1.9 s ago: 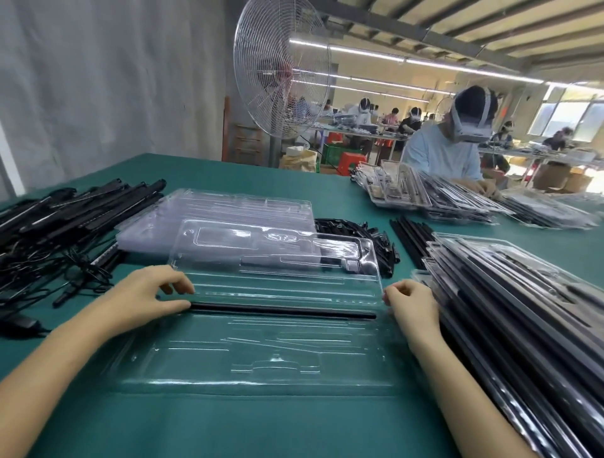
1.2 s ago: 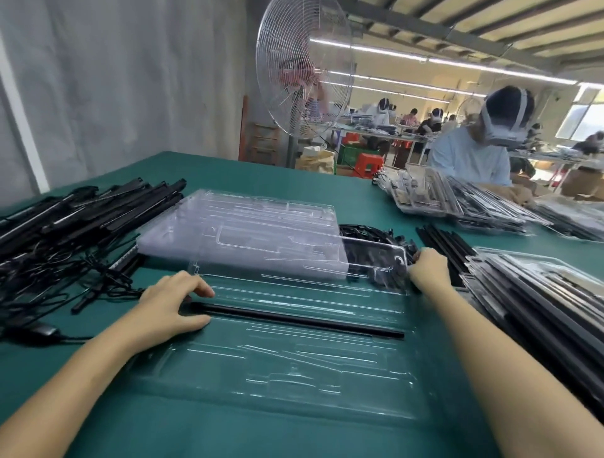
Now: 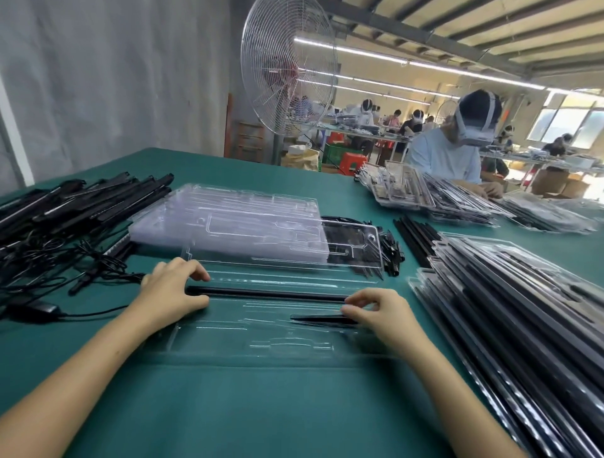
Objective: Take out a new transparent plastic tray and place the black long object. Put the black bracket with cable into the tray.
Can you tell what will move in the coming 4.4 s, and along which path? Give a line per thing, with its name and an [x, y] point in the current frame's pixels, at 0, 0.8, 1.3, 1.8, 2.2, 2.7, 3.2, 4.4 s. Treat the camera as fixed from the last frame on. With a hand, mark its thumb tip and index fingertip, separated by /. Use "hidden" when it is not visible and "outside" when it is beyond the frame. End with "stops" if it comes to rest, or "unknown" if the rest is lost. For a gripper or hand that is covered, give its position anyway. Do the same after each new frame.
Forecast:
black folding bracket with cable: [106, 261] [116, 245] [113, 245] [108, 245] [105, 229] [123, 139] [400, 170] [399, 148]
left hand: [207, 296]/[209, 278] [129, 258]/[131, 250] [127, 263]/[104, 263] [96, 254]/[96, 259] [121, 216]/[107, 237] [142, 206]/[139, 210] [311, 245]/[320, 237] [360, 145]/[353, 137]
right hand: [339, 308]/[344, 306] [375, 308]/[375, 319] [376, 310]/[378, 321] [375, 309]/[374, 319] [374, 309]/[374, 318] [374, 306]/[372, 314] [338, 180]/[328, 196] [370, 152]/[348, 151]

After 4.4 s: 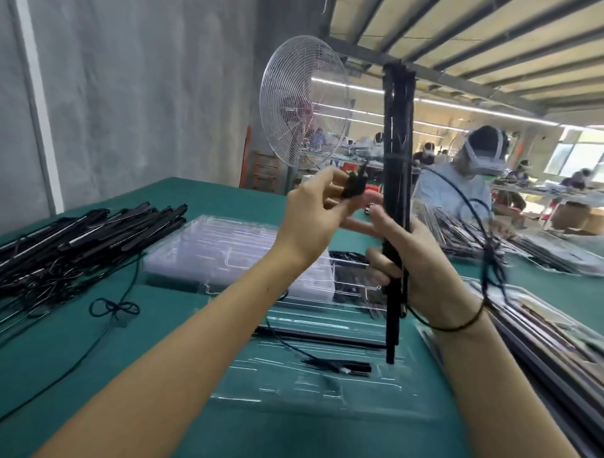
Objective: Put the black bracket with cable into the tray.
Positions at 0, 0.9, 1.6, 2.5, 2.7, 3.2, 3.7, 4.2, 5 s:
black folding bracket with cable: [397, 208] [397, 171] [424, 192] [295, 278] [297, 287] [291, 311] [294, 316] [294, 302] [293, 325]
left hand: [363, 196]/[356, 189] [283, 284]/[284, 282] [245, 295]/[249, 308] [181, 217]/[230, 248] [223, 268]/[227, 269] [205, 291]/[204, 291] [205, 293]/[207, 292] [209, 288]/[211, 286] [220, 303]/[219, 302]
right hand: [371, 207]/[352, 201] [391, 211]/[407, 199] [431, 202]/[436, 207] [307, 314]/[317, 296] [307, 330]/[321, 306] [387, 304]/[384, 311] [397, 310]/[390, 300] [357, 330]/[377, 294] [361, 333]/[358, 323]

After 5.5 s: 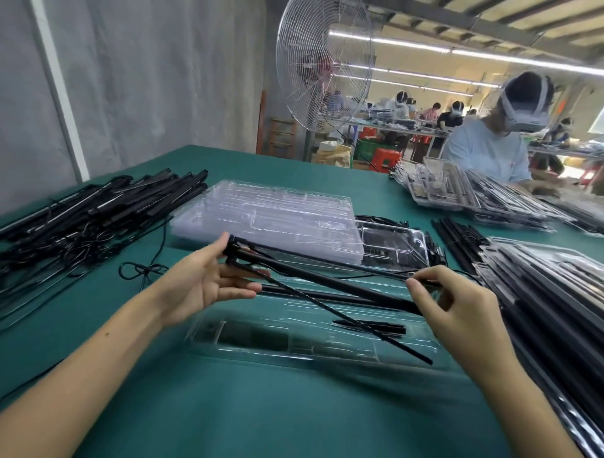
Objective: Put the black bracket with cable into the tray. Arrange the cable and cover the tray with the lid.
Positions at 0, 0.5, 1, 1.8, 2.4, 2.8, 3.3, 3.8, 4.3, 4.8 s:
black folding bracket with cable: [323, 280] [320, 272] [323, 291] [322, 303] [321, 308] [321, 310] stops
left hand: [231, 235]/[261, 259] [224, 262]/[248, 243] [230, 275]/[252, 261] [260, 287]/[253, 273] [261, 291]/[260, 288] [268, 291]/[258, 289] [269, 293]/[259, 288] [265, 293]/[258, 288] [264, 295]/[296, 289] [258, 296]/[293, 300]
right hand: [407, 283]/[410, 288] [389, 306]/[400, 297] [388, 319]/[400, 303] [366, 324]/[385, 303] [396, 308]/[395, 302] [396, 316]/[402, 314] [376, 333]/[385, 334] [425, 322]/[418, 297] [417, 356]/[431, 371] [418, 299]/[444, 322]

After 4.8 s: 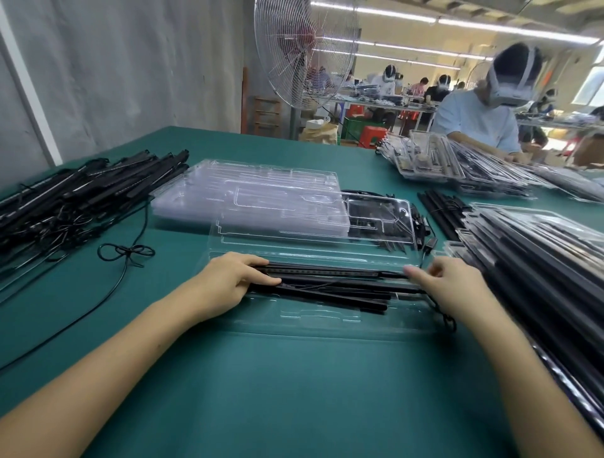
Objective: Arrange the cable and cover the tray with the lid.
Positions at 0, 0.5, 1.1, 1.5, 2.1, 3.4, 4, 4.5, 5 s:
left hand: [245, 271]/[280, 273] [244, 274]/[280, 271] [243, 275]/[279, 269] [243, 275]/[281, 270] [244, 275]/[281, 268] [246, 274]/[281, 268] [245, 278]/[280, 285] [251, 289]/[280, 270] [216, 259]/[224, 273]
right hand: [403, 265]/[428, 285] [452, 293]/[448, 290] [350, 281]/[347, 275] [397, 255]/[385, 247] [381, 241]/[370, 216] [378, 121]/[375, 86] [300, 265]/[266, 290] [325, 318]/[310, 303] [328, 315]/[317, 313]

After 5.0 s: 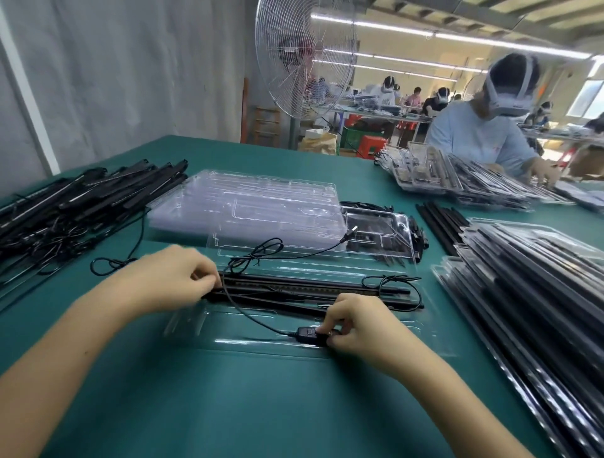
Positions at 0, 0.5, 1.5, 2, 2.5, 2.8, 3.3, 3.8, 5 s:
left hand: [212, 274]/[220, 288] [313, 312]/[315, 268] [322, 314]/[340, 271] [371, 336]/[370, 336] [370, 329]/[380, 335] [379, 341]/[374, 324] [368, 304]/[377, 305] [406, 304]/[406, 285] [379, 335]/[404, 333]
right hand: [326, 332]/[314, 330] [357, 320]/[322, 330] [424, 269]/[432, 262] [450, 293]/[406, 277] [412, 321]/[375, 314] [383, 345]/[363, 323] [406, 308]/[407, 304] [391, 311]/[390, 283] [408, 347]/[405, 331]

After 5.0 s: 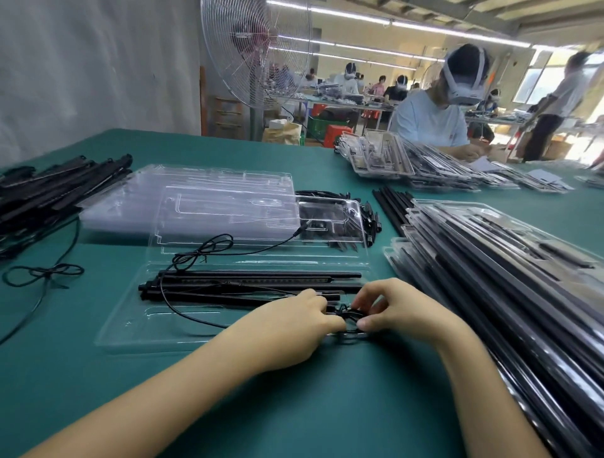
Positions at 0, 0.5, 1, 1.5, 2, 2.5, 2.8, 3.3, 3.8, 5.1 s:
left hand: [325, 319]/[351, 315] [332, 337]/[342, 313] [337, 341]/[338, 318] [326, 342]/[347, 312] [270, 262]/[287, 266] [202, 223]/[203, 214] [87, 219]/[83, 223] [16, 274]/outside [354, 348]/[339, 306] [346, 371]/[348, 347]
right hand: [355, 328]/[352, 312] [348, 323]/[347, 310] [363, 320]/[353, 315] [367, 320]/[337, 310] [332, 331]/[338, 314] [332, 331]/[342, 310] [333, 330]/[342, 310] [334, 331]/[341, 310] [334, 329]/[342, 317] [377, 258]/[373, 261]

